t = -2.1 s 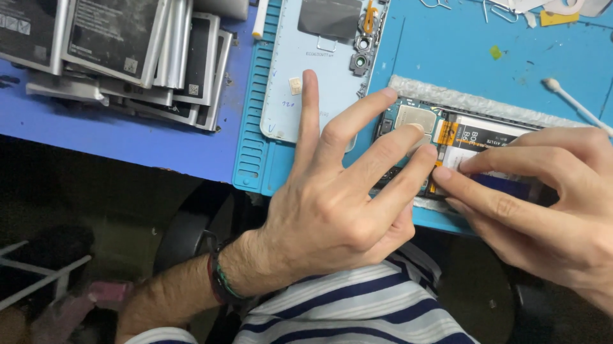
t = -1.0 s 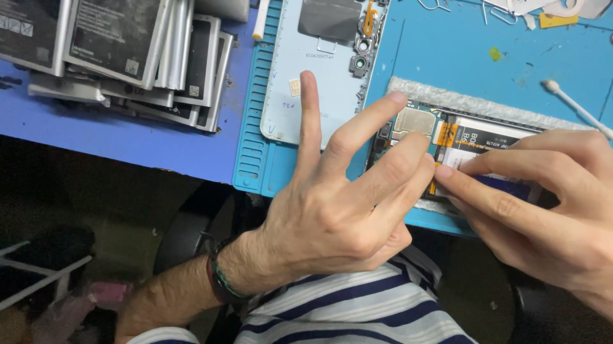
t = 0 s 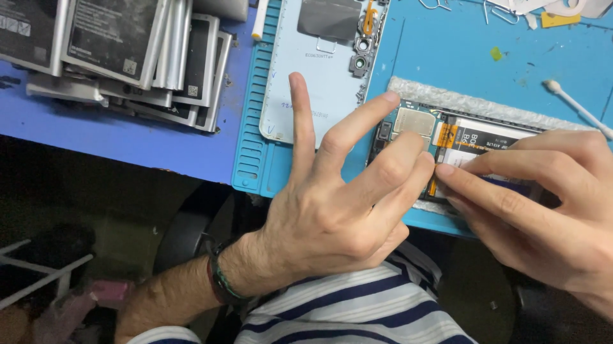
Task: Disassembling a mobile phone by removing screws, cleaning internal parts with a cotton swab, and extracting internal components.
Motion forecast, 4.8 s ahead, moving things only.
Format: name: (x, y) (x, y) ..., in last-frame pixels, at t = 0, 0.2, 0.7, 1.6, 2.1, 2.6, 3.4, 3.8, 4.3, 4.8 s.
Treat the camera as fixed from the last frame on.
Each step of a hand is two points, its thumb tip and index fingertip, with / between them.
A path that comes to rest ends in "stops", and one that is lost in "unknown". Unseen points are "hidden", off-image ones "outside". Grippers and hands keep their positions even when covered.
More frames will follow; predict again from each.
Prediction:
black plastic motherboard cover: (330, 15) (330, 15) (330, 15) (330, 15) (330, 15) (330, 15) (330, 15) (330, 15) (330, 15) outside
left hand: (393, 179)/(418, 158) (386, 174)/(406, 175) (391, 189)/(423, 171) (399, 188)/(407, 177) (401, 219)/(429, 163) (468, 249)/(453, 167) (443, 222)/(433, 170) (450, 248)/(434, 171) outside outside

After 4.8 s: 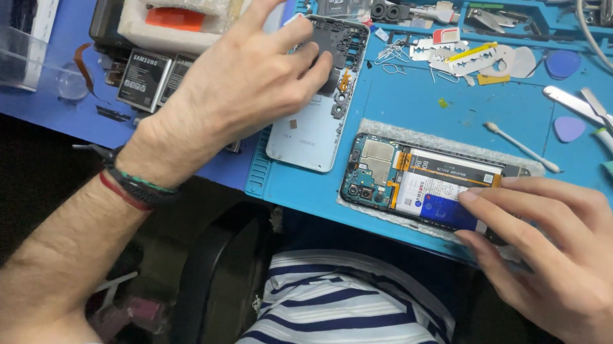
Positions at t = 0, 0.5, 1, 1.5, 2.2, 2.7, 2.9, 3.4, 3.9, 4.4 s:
black plastic motherboard cover: (337, 46) (339, 43) (337, 39) outside (232, 179) (236, 192) (224, 186) (188, 174) (194, 179) (214, 175)
white cotton swab: (522, 147) (522, 147) (522, 147) (522, 147) (522, 147) (515, 124) (480, 82) (320, 183) (339, 137) (339, 137)
left hand: (308, 54)/(306, 62) (306, 54)/(302, 64) (273, 26)/(277, 60) outside (173, 193)/(185, 192) (192, 170)/(195, 186) (177, 173)/(184, 188) (136, 158)/(149, 173) (154, 159)/(163, 172) (168, 160)/(177, 176)
right hand: (466, 228)/(468, 193) (467, 231)/(468, 194) (463, 226)/(465, 193) (461, 215)/(491, 158) (510, 144)/(527, 125) (522, 135)/(531, 128) (480, 91)/(487, 67) (330, 178)/(324, 168) (457, 130)/(455, 118) (450, 146)/(461, 139)

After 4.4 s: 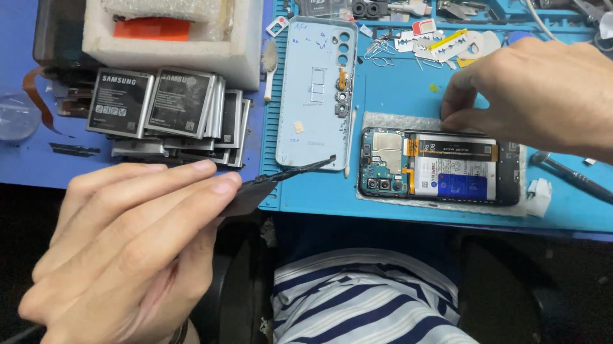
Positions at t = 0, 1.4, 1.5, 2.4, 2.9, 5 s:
black plastic motherboard cover: (270, 182) (461, 146) (474, 135) (494, 155) (475, 171) hidden
opened smartphone with battery: (440, 166) (433, 58) stops
white foam pad: (436, 122) (428, 19) stops
green and white toothbrush: (584, 118) (584, 118) (584, 118) (584, 118) (584, 118) outside
left hand: (219, 174)/(234, 190) (431, 138)/(443, 127) (449, 126)/(456, 107) (474, 135)/(484, 144) (498, 241)/(454, 157) outside
right hand: (449, 122)/(455, 115) (481, 162)/(474, 101) (482, 158)/(487, 141) (498, 169)/(502, 146) (595, 176)/(611, 151) outside

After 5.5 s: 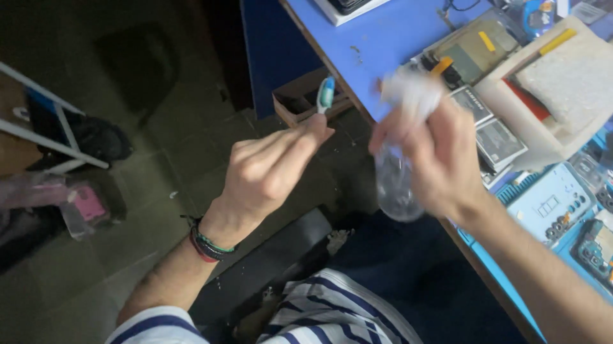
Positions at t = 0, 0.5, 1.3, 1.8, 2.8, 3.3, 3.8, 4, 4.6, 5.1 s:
black plastic motherboard cover: hidden hidden hidden hidden (582, 337) outside outside outside outside outside
green and white toothbrush: (324, 103) (343, 135) (336, 134) (385, 173) outside outside outside outside (555, 341) (577, 335)
clear spray bottle: (402, 153) (398, 191) hidden hidden hidden hidden hidden hidden hidden hidden
left hand: (330, 132)/(325, 126) (351, 166)/(346, 159) (347, 157)/(346, 147) (417, 200)/(422, 190) outside/(608, 312) outside outside outside outside outside
right hand: (413, 109)/(378, 86) (409, 182)/(369, 173) unknown

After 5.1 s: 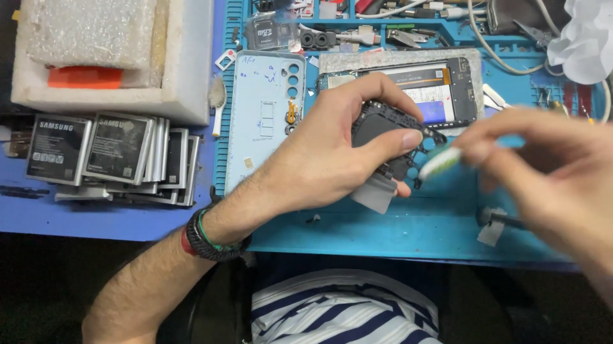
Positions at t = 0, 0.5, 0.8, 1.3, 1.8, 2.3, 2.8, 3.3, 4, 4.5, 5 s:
black plastic motherboard cover: (388, 145) (391, 145) (401, 140) (407, 140) (405, 137) (405, 127) (407, 141) (415, 159) (409, 134) (403, 121) (398, 118)
green and white toothbrush: (444, 161) (443, 153) (523, 102) (493, 91) (500, 78) (441, 119) (446, 104) (416, 141) (411, 130) (385, 150) (408, 106)
left hand: (417, 137)/(418, 123) (413, 124)/(405, 109) (416, 122)/(393, 106) (414, 124)/(417, 133) (411, 120)/(423, 119) (417, 150)/(431, 114) (420, 161)/(436, 122) (422, 166)/(442, 128) (418, 152)/(433, 125) (406, 149)/(431, 107) (403, 140)/(419, 85)
right hand: (454, 159)/(444, 160) (460, 133)/(454, 139) (538, 99)/(528, 93) (499, 95)/(493, 95) (518, 73)/(511, 76) (459, 103)/(455, 109) (458, 93)/(455, 97) (454, 90)/(447, 98) (436, 109)/(439, 101) (412, 118)/(415, 109) (425, 92)/(429, 91)

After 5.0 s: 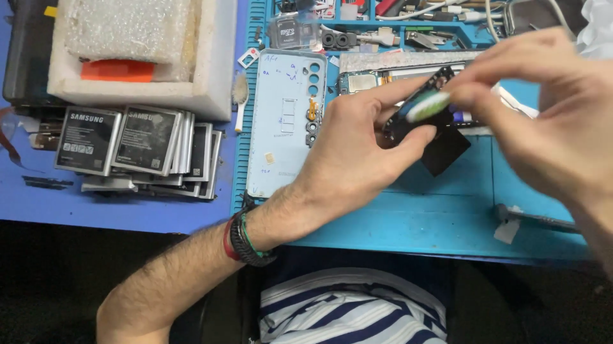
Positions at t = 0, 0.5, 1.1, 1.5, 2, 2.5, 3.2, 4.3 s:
black plastic motherboard cover: (424, 115) (434, 122) (436, 111) (427, 103) (432, 101) (425, 102) (429, 121) (430, 124)
green and white toothbrush: (433, 104) (446, 109) (465, 104) (463, 81) (426, 141) (469, 86) (446, 113) (456, 123)
left hand: (429, 136)/(447, 83) (445, 138)/(455, 86) (430, 101)/(443, 71) (417, 93)/(438, 74) (419, 97)/(436, 71) (417, 95)/(430, 69) (424, 105)/(440, 80) (422, 105)/(437, 81)
right hand: (451, 90)/(454, 90) (451, 104)/(453, 98) (491, 85)/(492, 85) (470, 84)/(469, 79) (457, 112)/(455, 105) (476, 91)/(475, 87) (478, 76)/(479, 79) (494, 83)/(492, 86)

